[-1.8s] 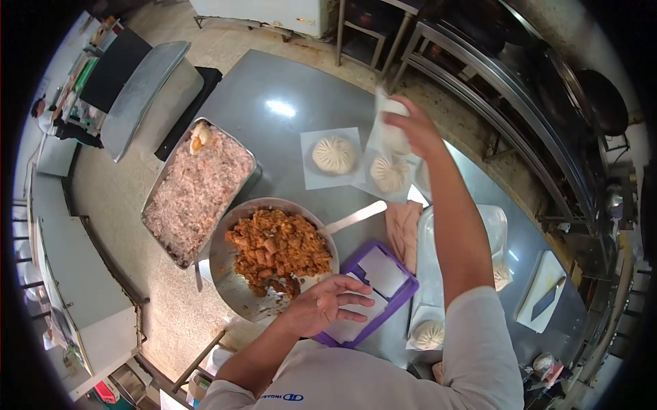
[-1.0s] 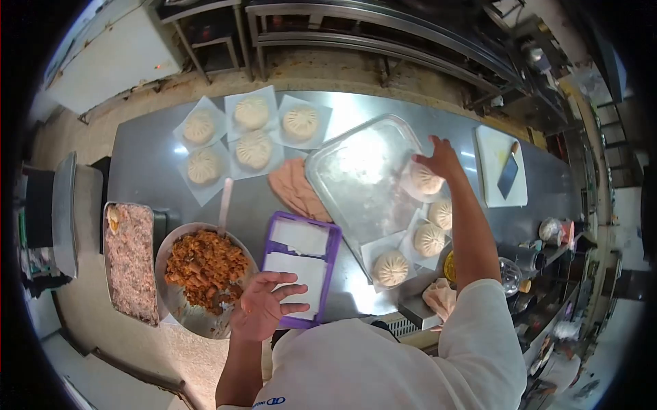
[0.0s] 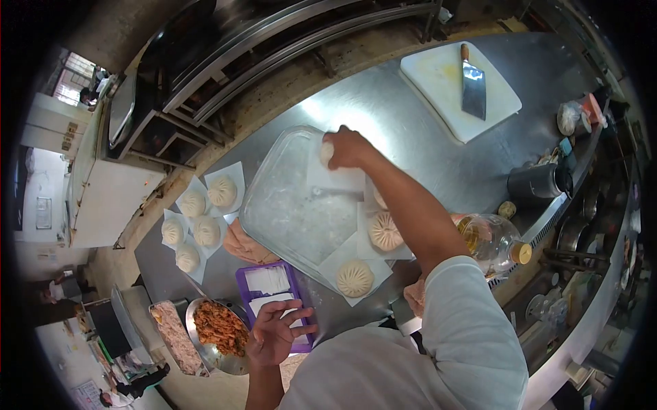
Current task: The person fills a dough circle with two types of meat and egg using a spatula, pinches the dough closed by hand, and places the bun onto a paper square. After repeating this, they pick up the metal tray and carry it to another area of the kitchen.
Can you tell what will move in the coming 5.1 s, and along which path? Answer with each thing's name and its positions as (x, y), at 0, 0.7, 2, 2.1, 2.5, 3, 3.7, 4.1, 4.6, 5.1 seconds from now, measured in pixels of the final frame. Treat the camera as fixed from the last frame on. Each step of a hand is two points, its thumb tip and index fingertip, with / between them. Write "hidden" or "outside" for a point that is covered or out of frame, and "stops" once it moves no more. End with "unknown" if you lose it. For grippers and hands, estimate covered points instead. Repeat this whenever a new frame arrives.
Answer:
pleated white bun on paper square: (330, 154) (387, 122) stops
pleated white bun on paper square: (381, 196) (381, 196) (331, 106) stops
pleated white bun on paper square: (386, 231) (386, 231) (386, 231) (386, 231) (379, 235) (397, 196) (435, 154) stops
pleated white bun on paper square: (354, 278) (354, 278) (354, 278) (354, 278) (354, 278) (354, 278) (354, 278) (346, 277) (382, 212) (421, 93)
right hand: (333, 165)/(326, 139) (367, 168)/(383, 141) (325, 120)/(333, 92) (327, 134)/(332, 107) (381, 253)/(364, 220) (383, 193)/(386, 176) (347, 239)/(334, 209) (354, 295)/(334, 276) (391, 197)/(360, 193) (411, 73)/(416, 69)

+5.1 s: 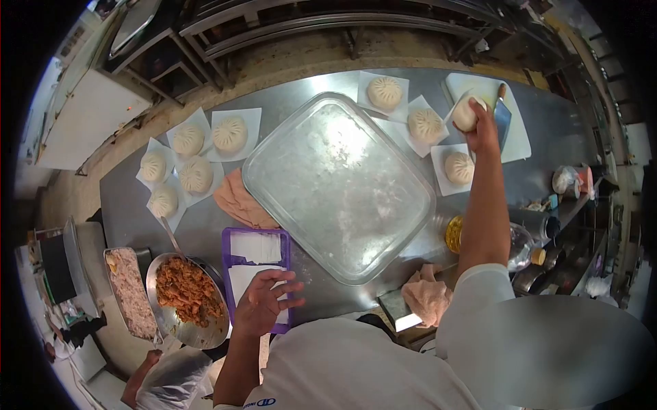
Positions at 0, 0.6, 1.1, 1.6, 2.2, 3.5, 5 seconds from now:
pleated white bun on paper square: (468, 114) (417, 89) (420, 93) hidden hidden hidden hidden
large flat metal tray: (339, 186) (333, 186) (355, 184) (227, 191) (150, 377) outside outside
left hand: (251, 295)/(280, 268) (308, 254)/(309, 247) (325, 267)/(328, 258) (209, 369)/(189, 342) outside outside outside
right hand: (474, 96)/(474, 92) (402, 93)/(414, 86) (422, 161)/(432, 169) (341, 164)/(346, 163) (133, 384)/(129, 365) outside outside

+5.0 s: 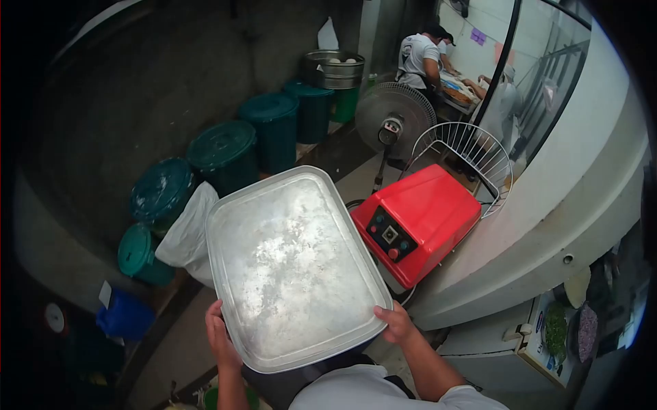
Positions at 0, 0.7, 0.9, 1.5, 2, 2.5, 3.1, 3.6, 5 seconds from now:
large flat metal tray: (293, 270) (285, 142) (286, 120) (309, 90) (307, 93) (311, 95) (313, 94) (328, 88) (314, 100)
left hand: (211, 315)/(220, 300) (197, 186)/(207, 189) (200, 162)/(211, 166) (233, 144)/(240, 150) (249, 116)/(266, 128) (265, 115)/(277, 123) (266, 118)/(277, 124) (282, 108)/(290, 114) (274, 117)/(284, 121)
right hand: (375, 306)/(363, 294) (328, 179)/(324, 178) (322, 152)/(320, 152) (330, 116)/(327, 117) (321, 116)/(317, 120) (319, 119)/(316, 122) (321, 119)/(318, 123) (331, 110)/(329, 116) (374, 145)/(376, 152)

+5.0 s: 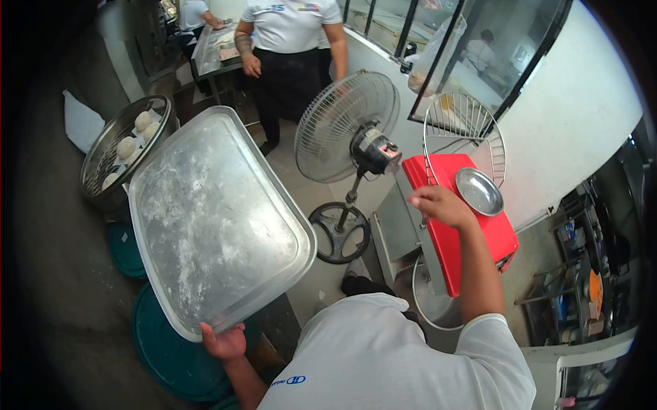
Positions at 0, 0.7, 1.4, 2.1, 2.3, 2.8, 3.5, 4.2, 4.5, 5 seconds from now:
large flat metal tray: (218, 221) (230, 232) (230, 215) (151, 93) stops
left hand: (195, 322)/(211, 302) (199, 329)/(210, 302) (208, 337)/(203, 294) (280, 302)/(314, 289) (286, 288)/(312, 281) (287, 284)/(308, 281) (251, 235)/(278, 238) (263, 216)/(276, 223) (265, 232)/(272, 240) (243, 252)/(249, 259)
right hand: (413, 198)/(413, 203) (426, 327)/(426, 328) (450, 272)/(450, 278) (432, 299)/(431, 302) (430, 301)/(430, 304) (434, 297)/(432, 300) (438, 293)/(436, 299) (436, 294)/(434, 301) (436, 293)/(433, 300) (441, 289)/(434, 299)

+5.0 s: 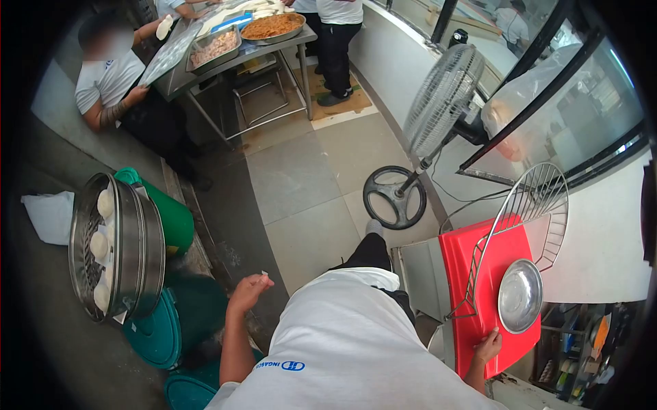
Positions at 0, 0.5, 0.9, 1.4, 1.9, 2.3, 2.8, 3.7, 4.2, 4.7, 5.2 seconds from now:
left hand: (265, 274)/(270, 283) (291, 248)/(289, 253) (322, 233)/(320, 235) (314, 250)/(309, 252) (321, 247)/(318, 248) (315, 257)/(310, 258) (301, 266)/(303, 267) (260, 380)/(321, 362) outside outside outside
right hand: (498, 323)/(488, 334) (498, 326)/(488, 335) (496, 327)/(487, 335) (495, 327)/(487, 335) (499, 326)/(489, 334) (499, 326)/(489, 335) (502, 299)/(494, 310) outside outside outside outside

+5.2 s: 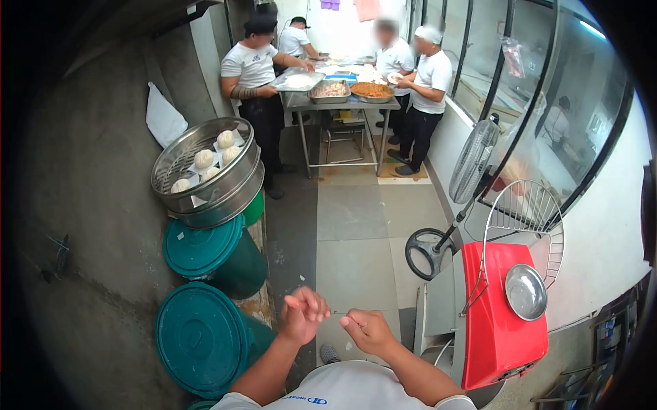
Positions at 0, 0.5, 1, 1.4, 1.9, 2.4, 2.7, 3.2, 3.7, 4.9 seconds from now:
left hand: (283, 296)/(311, 313) (400, 376)/(401, 379) (380, 347)/(403, 347) (393, 341)/(405, 346) (370, 337)/(378, 330) (369, 336)/(372, 338) (364, 338)/(373, 339) (367, 330)/(375, 335) (363, 329)/(370, 337) (342, 320)/(377, 335)
right hand: (343, 318)/(345, 320) (408, 350)/(389, 340) (431, 331)/(421, 338) (403, 340)/(399, 341) (404, 334)/(400, 335) (393, 339)/(387, 340) (387, 337)/(382, 334) (387, 336)/(382, 337) (381, 334)/(377, 335) (379, 340)/(371, 322)

